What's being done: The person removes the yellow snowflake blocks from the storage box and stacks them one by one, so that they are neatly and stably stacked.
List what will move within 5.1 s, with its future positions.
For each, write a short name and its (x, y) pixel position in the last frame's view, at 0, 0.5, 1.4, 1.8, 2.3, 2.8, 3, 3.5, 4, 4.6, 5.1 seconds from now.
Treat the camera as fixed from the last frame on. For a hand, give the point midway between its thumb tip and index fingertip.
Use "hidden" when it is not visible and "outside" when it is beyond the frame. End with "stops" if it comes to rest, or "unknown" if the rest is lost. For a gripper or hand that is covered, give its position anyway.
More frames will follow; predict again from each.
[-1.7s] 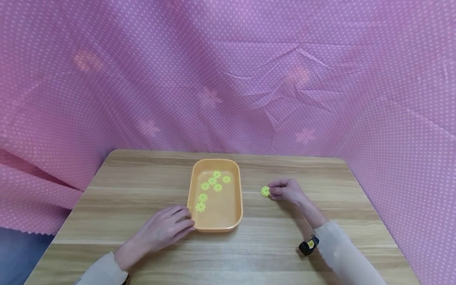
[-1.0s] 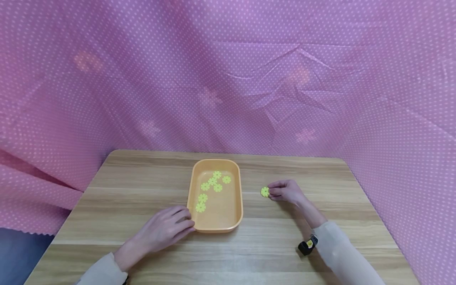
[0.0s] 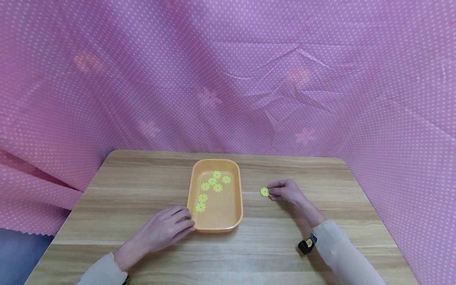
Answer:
right hand: (266, 189) (266, 189) (255, 179) (242, 178) (228, 181) (218, 186) (215, 188) (207, 194) (203, 200) (199, 205) (197, 208)

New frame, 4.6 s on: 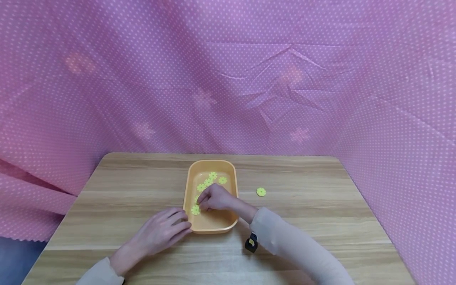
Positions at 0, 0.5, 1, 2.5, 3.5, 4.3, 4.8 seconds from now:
yellow snowflake block: (195, 210) (194, 210) (195, 211) (201, 205) (208, 199) (216, 193) (225, 187)
right hand: (196, 206) (194, 209) (194, 211) (201, 202) (208, 196) (216, 190) (225, 185)

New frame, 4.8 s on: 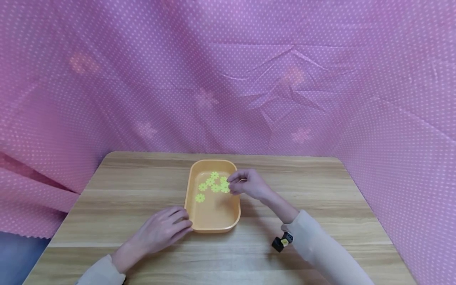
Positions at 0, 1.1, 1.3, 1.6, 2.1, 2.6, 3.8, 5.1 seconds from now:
yellow snowflake block: (226, 188) (255, 181) (258, 183) (261, 185) (263, 191) stops
right hand: (226, 185) (256, 180) (259, 182) (262, 184) (262, 189) (262, 189) (262, 190) (243, 180)

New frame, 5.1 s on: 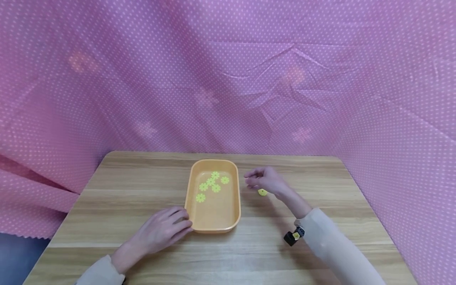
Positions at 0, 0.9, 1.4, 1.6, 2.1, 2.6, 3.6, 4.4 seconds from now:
right hand: (243, 180) (215, 186) (207, 187) (204, 189) (201, 194) (198, 197) (196, 204) (201, 201)

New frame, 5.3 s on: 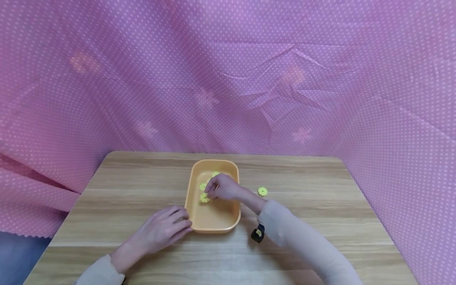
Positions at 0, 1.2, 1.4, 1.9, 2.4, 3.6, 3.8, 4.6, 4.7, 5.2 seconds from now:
yellow snowflake block: (204, 198) (217, 191) (221, 189) (231, 183) (245, 181) (260, 187) stops
right hand: (204, 195) (218, 188) (222, 187) (232, 182) (246, 180) (262, 186) stops

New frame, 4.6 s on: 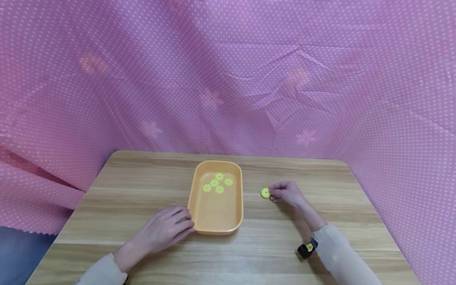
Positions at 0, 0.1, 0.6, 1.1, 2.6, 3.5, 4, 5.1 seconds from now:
right hand: (266, 190) (266, 190) (266, 190) (266, 190) (241, 175) (218, 176) (214, 180) (214, 186)

